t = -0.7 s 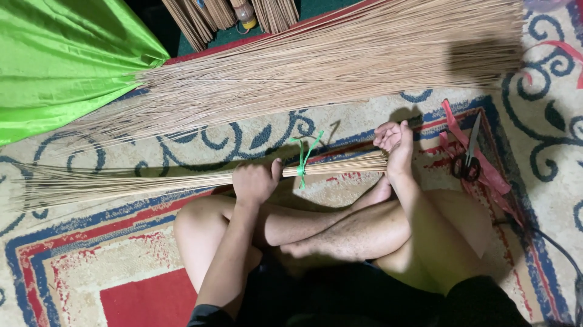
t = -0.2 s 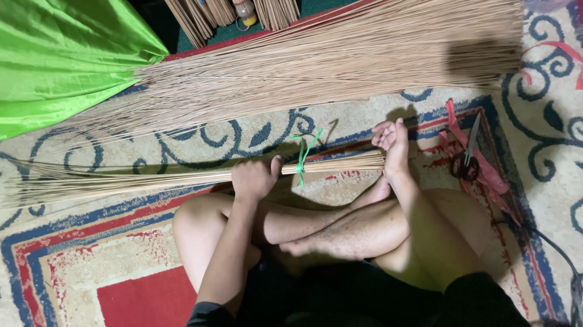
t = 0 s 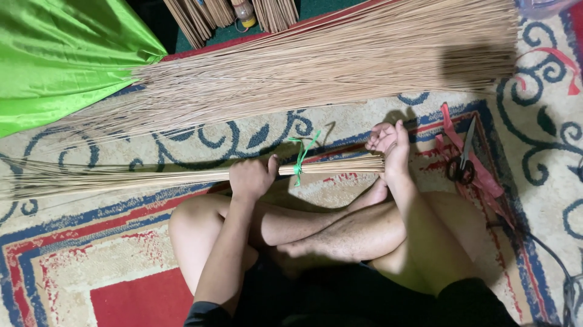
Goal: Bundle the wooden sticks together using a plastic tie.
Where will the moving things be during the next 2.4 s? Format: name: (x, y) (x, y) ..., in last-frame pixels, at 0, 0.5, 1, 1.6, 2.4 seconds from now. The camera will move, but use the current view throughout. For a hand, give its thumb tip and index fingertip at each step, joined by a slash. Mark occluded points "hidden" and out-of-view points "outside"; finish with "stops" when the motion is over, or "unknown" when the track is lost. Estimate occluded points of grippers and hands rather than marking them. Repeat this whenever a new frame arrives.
right hand: (405, 121)/(376, 129) (400, 123)/(372, 131) (411, 119)/(375, 128) (400, 123)/(366, 133) (338, 162)/(349, 170)

